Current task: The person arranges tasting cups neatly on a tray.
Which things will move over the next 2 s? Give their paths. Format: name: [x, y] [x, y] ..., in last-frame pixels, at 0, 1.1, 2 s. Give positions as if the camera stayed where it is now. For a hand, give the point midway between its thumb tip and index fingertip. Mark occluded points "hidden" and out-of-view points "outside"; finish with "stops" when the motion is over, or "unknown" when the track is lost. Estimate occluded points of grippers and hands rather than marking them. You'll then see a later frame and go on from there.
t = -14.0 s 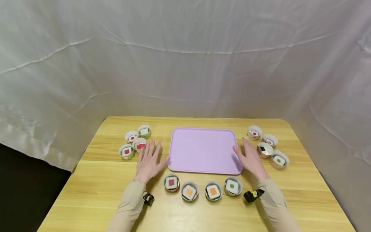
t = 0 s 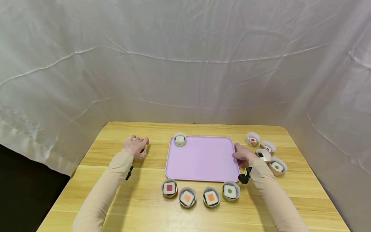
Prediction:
tasting cup with large red-topped sushi: [141, 151] [142, 150] [147, 146]
left hand: [144, 150] [147, 149] [151, 147]

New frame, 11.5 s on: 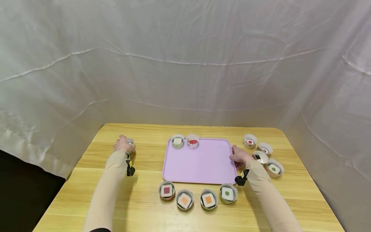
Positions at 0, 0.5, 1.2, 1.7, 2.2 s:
tasting cup with small red-dot sushi: [129, 144] [129, 143] [133, 138] [140, 136] [148, 134]
left hand: [130, 144] [128, 143] [134, 139] [142, 136] [151, 134]

